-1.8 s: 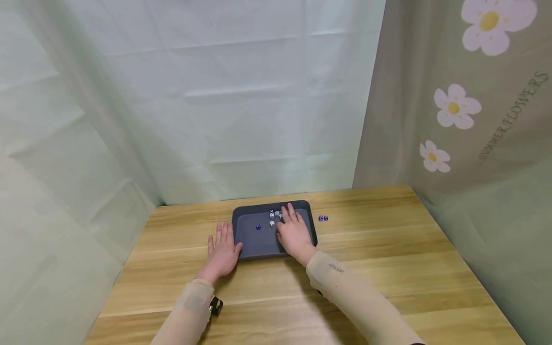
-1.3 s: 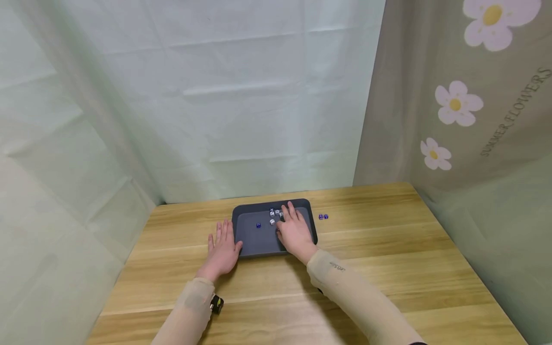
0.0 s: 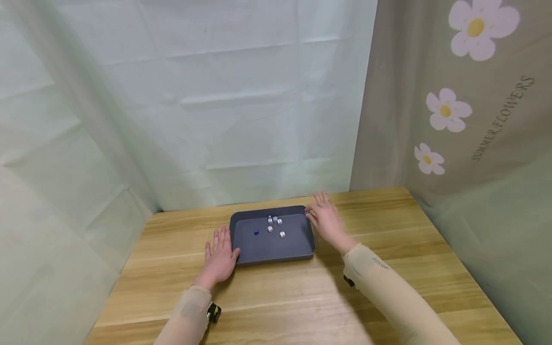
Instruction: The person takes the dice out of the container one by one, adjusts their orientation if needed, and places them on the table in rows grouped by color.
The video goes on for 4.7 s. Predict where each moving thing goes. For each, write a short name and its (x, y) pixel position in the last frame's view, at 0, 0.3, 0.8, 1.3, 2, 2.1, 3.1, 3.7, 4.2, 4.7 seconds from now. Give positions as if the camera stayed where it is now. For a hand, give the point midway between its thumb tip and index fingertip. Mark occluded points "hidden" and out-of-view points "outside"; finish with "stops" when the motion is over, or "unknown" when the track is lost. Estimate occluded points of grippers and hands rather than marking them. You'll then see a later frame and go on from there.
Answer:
blue die: (307, 212) (329, 217) stops
right hand: (297, 215) (318, 219) stops

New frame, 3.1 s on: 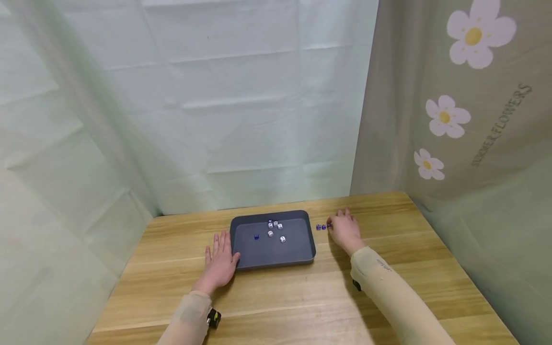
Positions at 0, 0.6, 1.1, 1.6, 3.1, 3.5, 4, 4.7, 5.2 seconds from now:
right hand: (320, 227) (320, 227) (320, 226) (319, 226) (284, 226) (265, 233) (253, 237) (251, 235) (245, 237)

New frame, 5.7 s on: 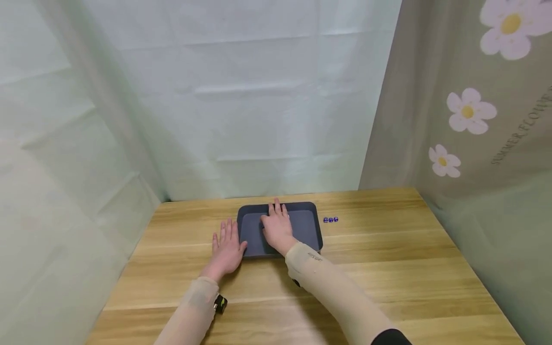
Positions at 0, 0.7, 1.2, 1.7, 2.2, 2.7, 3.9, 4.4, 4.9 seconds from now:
blue die: (263, 227) (264, 227) (268, 226) (273, 224) (281, 220) (298, 216) (327, 211) (342, 214) (343, 216)
right hand: (253, 226) (254, 230) (257, 228) (263, 226) (271, 223) (288, 216) (317, 212) (333, 214) (333, 217)

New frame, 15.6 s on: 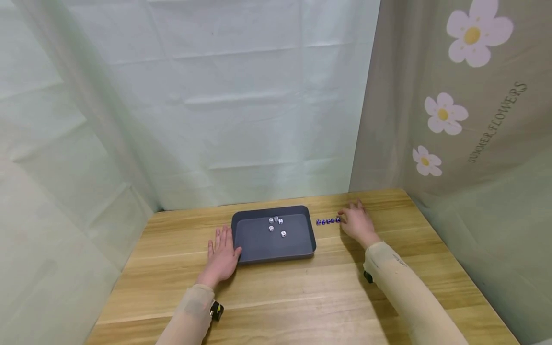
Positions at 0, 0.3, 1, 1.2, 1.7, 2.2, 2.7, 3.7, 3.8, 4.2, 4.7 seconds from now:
white die: (283, 233) (283, 233) (283, 233) (283, 233) (283, 233) (283, 233) (283, 233) (283, 232) (284, 232) (288, 226) (316, 219)
right hand: (330, 219) (330, 218) (316, 217) (313, 217) (304, 220) (285, 229) (274, 232) (274, 235) (274, 236) (279, 228) (307, 222)

